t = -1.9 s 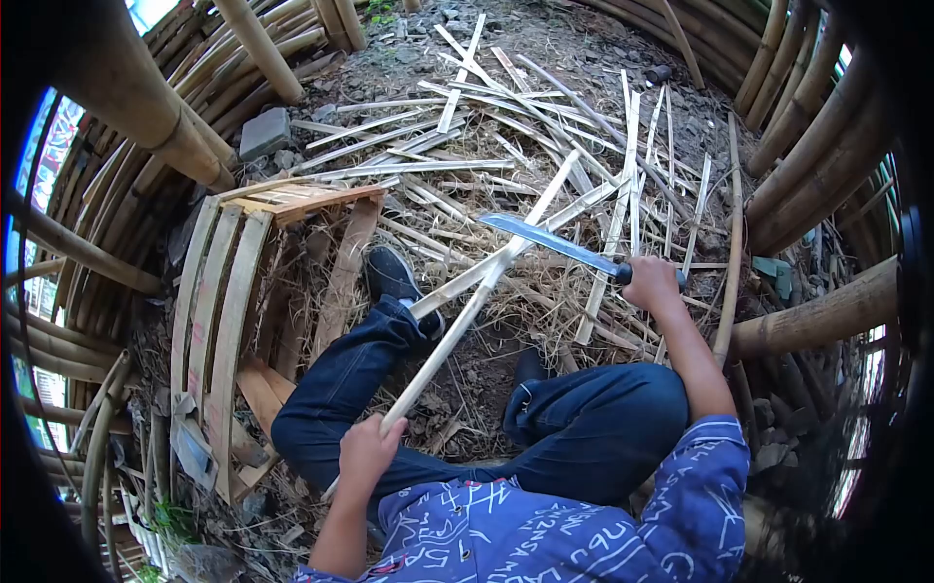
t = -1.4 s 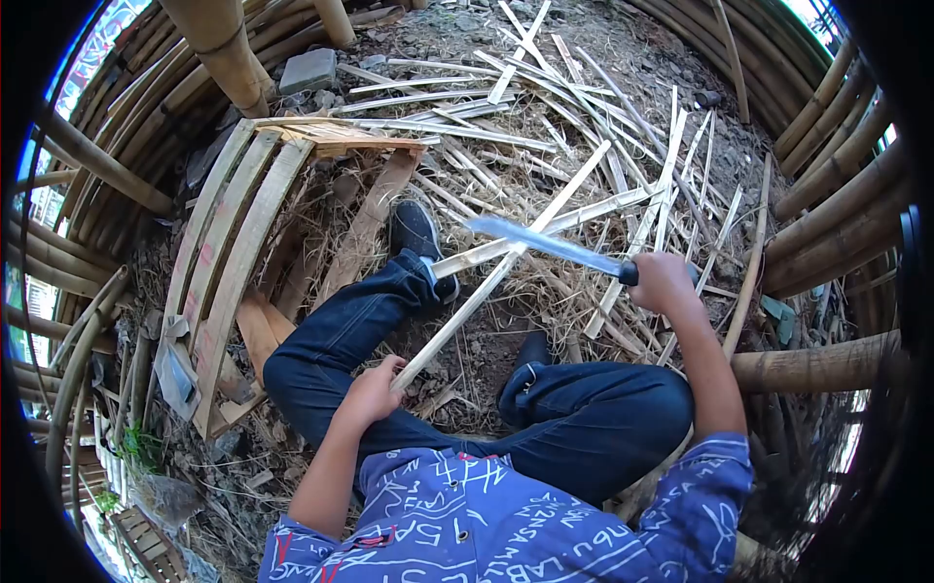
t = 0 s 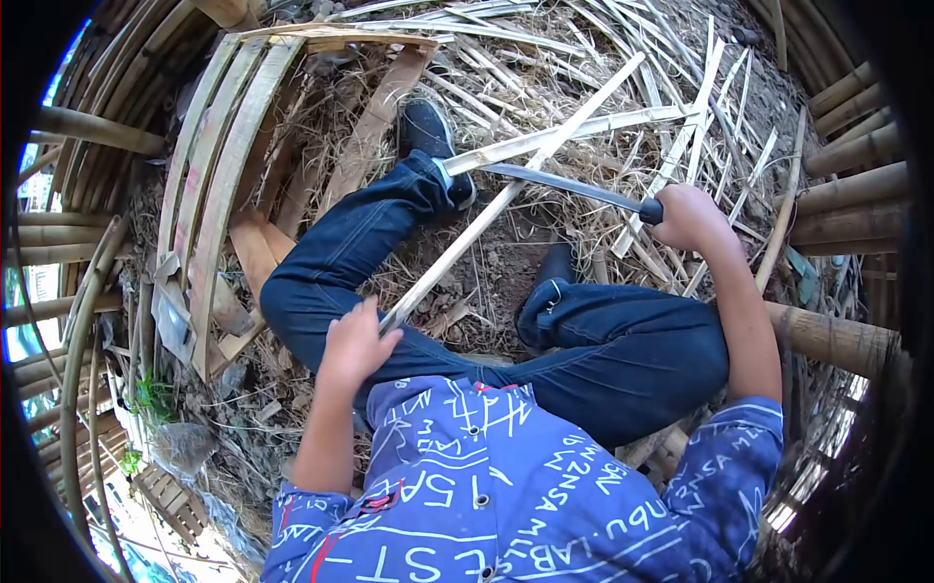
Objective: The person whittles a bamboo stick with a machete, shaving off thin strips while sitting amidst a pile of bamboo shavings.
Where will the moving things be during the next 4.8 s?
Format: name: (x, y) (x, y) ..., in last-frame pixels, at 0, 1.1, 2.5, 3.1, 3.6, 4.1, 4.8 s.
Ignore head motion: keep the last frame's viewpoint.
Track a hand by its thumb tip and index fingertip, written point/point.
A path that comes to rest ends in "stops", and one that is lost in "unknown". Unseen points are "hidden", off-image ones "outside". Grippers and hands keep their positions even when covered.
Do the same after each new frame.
machete with dark handle: (587, 191) (572, 122) (541, 193) (623, 132) (539, 149) (496, 212) (517, 169)
long pale bamboo strip: (508, 195) (497, 228) (564, 146) (586, 176) (576, 111) (560, 111) (538, 123)
left hand: (400, 329)/(380, 302) (427, 355)/(418, 350) (480, 312)/(471, 322) (481, 346)/(474, 347) (501, 305)/(493, 313) (505, 279)/(497, 288) (485, 288)/(475, 285)
right hand: (667, 222)/(669, 217) (635, 147)/(637, 130) (624, 214)/(626, 203) (664, 184)/(672, 175) (625, 198)/(625, 185) (597, 227)/(595, 216) (603, 207)/(609, 195)

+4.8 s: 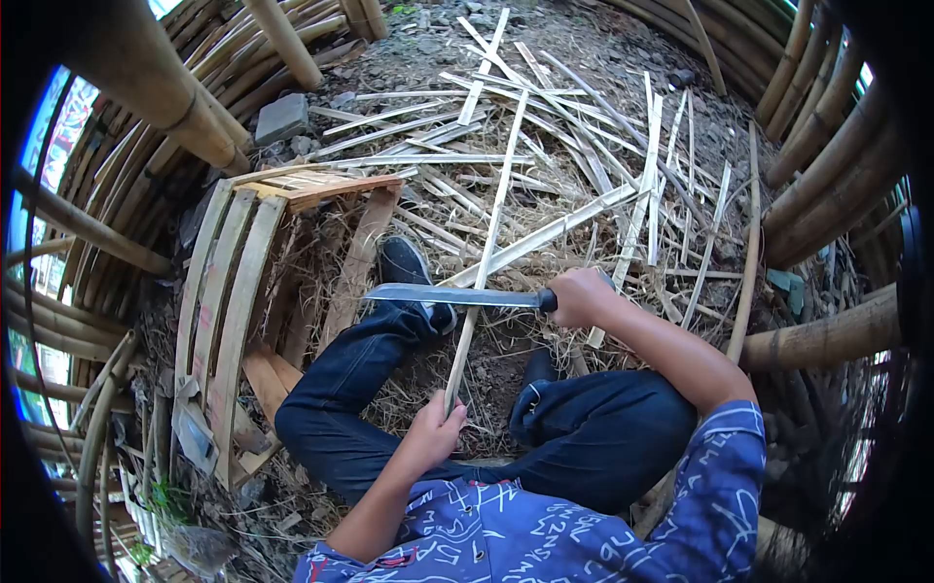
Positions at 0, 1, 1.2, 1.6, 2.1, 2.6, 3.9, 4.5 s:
machete with dark handle: (479, 297) (466, 309) (503, 256) (460, 317) (484, 292) (426, 353) (444, 304) (420, 332)
long pale bamboo strip: (487, 255) (492, 289) (488, 293) (488, 286) (491, 291) (483, 305) (473, 301) (474, 312)
left hand: (464, 405)/(456, 403) (434, 450)/(435, 451) (425, 462)/(428, 463) (429, 445)/(427, 450) (436, 440)/(432, 443) (445, 445)/(442, 447) (422, 436)/(420, 438) (434, 440)/(428, 438)
right hand: (558, 314)/(564, 301) (551, 317)/(551, 306) (566, 285)/(568, 278) (549, 316)/(549, 307) (555, 321)/(554, 316) (516, 373)/(516, 360) (516, 335)/(520, 324) (491, 377)/(489, 367)

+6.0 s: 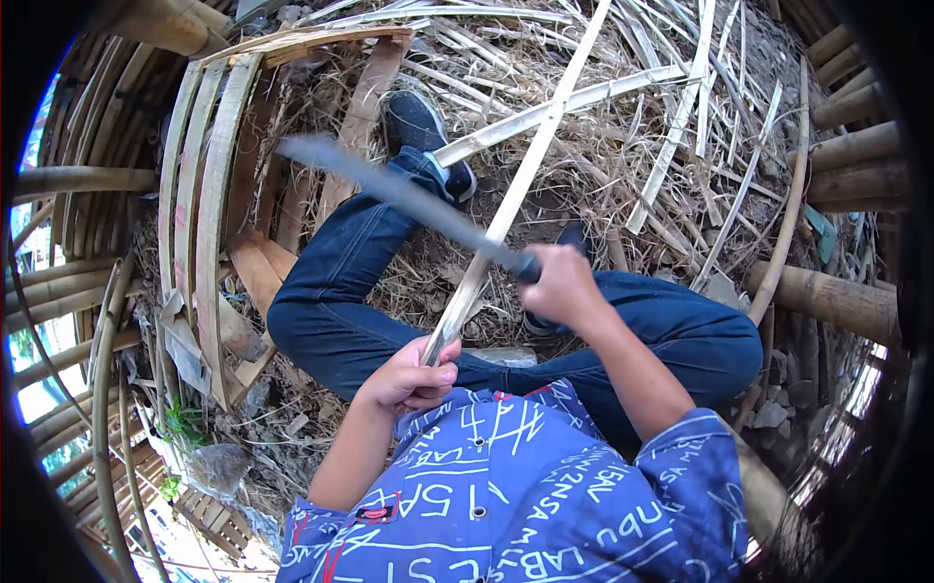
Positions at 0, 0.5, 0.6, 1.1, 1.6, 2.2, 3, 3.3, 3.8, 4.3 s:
machete with dark handle: (435, 214) (531, 141) (530, 142) (423, 255) (434, 252) (456, 232) (462, 213) (416, 278) (427, 267) (445, 238)
long pale bamboo strip: (522, 181) (523, 195) (521, 193) (510, 188) (503, 194) (502, 193) (488, 189) (482, 192) stops
left hand: (456, 373)/(437, 356) (471, 406)/(446, 382) (469, 401)/(444, 380) (467, 380)/(445, 359) (461, 383)/(438, 360) (455, 388)/(434, 362) (448, 386)/(423, 363) (446, 387)/(420, 367) (446, 391)/(419, 369) (442, 403)/(416, 381)
right hand: (529, 276)/(527, 262) (594, 209)/(594, 200) (587, 212)/(587, 204) (523, 292)/(524, 277) (533, 278)/(537, 261) (552, 263)/(557, 251) (550, 253)/(554, 238) (521, 277)/(526, 263) (530, 270)/(532, 255) (547, 247)/(549, 238)

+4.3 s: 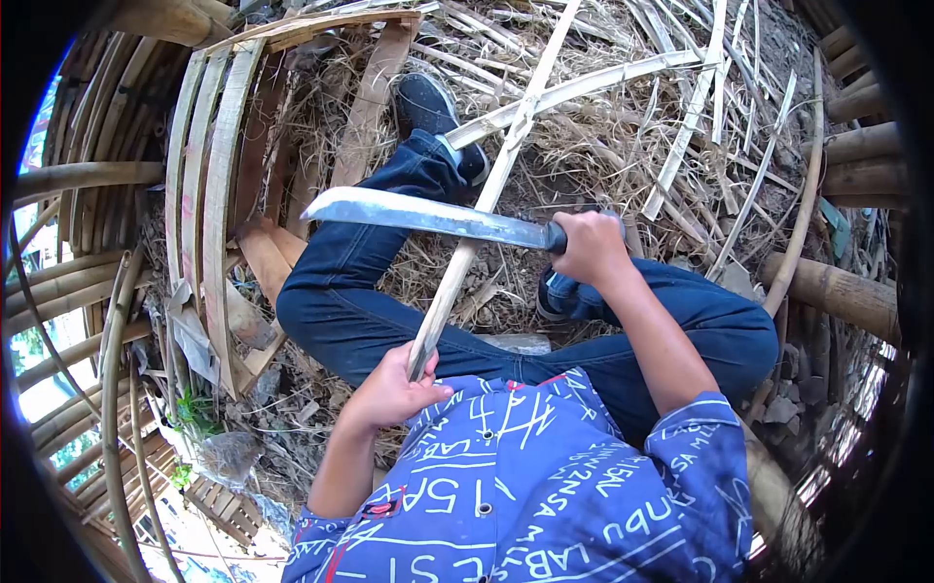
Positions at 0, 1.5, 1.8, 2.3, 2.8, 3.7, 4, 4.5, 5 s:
machete with dark handle: (458, 222) (498, 159) (602, 92) (531, 117) (515, 172) (411, 300) (495, 193) (440, 250) (519, 163)
long pale bamboo strip: (496, 178) (508, 187) (513, 199) (500, 166) (493, 161) (506, 184) (505, 197) (494, 201) (495, 206)
left hand: (454, 392)/(428, 369) (448, 420)/(424, 393) (440, 440)/(419, 413) (431, 370)/(418, 366) (419, 348)/(388, 336) (434, 362)/(415, 368) (436, 370)/(419, 375) (428, 360)/(410, 366) (425, 364)/(408, 368)
right hand: (563, 231)/(565, 222) (584, 207)/(589, 195) (631, 162)/(634, 158) (583, 201)/(587, 197) (556, 249)/(565, 248) (499, 333)/(504, 317) (570, 241)/(575, 229) (535, 283)/(539, 270) (584, 220)/(590, 208)

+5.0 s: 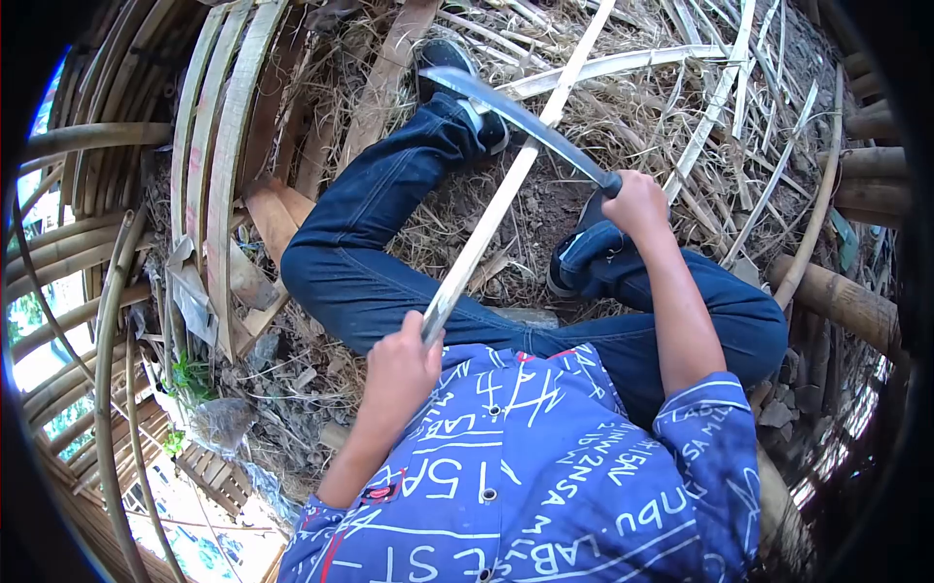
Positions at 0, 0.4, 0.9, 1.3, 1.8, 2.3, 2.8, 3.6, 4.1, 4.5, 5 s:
machete with dark handle: (543, 133) (440, 248) (449, 224) (552, 131) (491, 162) (500, 153) (504, 159) (561, 102) (581, 113) (550, 118) (572, 115)
long pale bamboo strip: (520, 169) (515, 155) (512, 156) (521, 163) (512, 166) (514, 162) (519, 160) (516, 161) (513, 168) (532, 142) (530, 146)
left hand: (435, 328)/(418, 331) (429, 317)/(411, 321) (425, 316)/(406, 322) (429, 334)/(411, 336) (423, 330)/(405, 336) (416, 327)/(398, 336) (409, 331)/(390, 339) (392, 347)/(373, 354) (384, 348)/(358, 349) (403, 301)/(383, 314) (390, 308)/(375, 319)
right hand: (605, 195)/(611, 184) (546, 260)/(547, 242) (549, 243)/(554, 222) (625, 184)/(627, 173) (580, 208)/(582, 192) (593, 194)/(595, 177) (604, 184)/(604, 167) (631, 153)/(636, 142) (644, 155)/(647, 147) (617, 172)/(620, 162) (630, 157)/(633, 145)

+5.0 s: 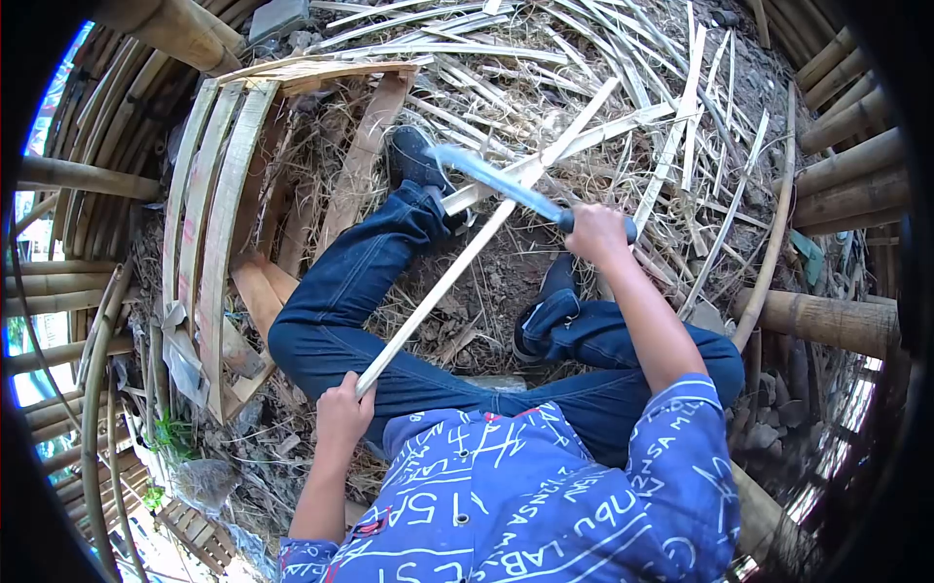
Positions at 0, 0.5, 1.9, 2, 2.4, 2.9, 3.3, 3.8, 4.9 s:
machete with dark handle: (525, 197) (522, 198) (543, 201) (542, 201) (621, 180) (519, 164) (489, 201) (424, 274) (396, 301)
long pale bamboo strip: (487, 230) (492, 249) (489, 238) (488, 238) (500, 266) (447, 188) (441, 185) (455, 211) (450, 208)
left hand: (369, 380)/(356, 390) (343, 402)/(334, 407) (317, 403)/(310, 407) (317, 407)/(311, 411) (326, 418)/(321, 419) (393, 364)/(383, 363) (430, 336)/(429, 329) (454, 373)/(465, 342) (446, 369)/(446, 357)
right hand: (579, 231)/(582, 218) (599, 230)/(603, 219) (612, 251)/(613, 235) (612, 246)/(613, 232) (655, 223)/(660, 220) (574, 235)/(576, 224) (547, 273)/(551, 264) (484, 331)/(496, 317) (463, 358)/(479, 338)

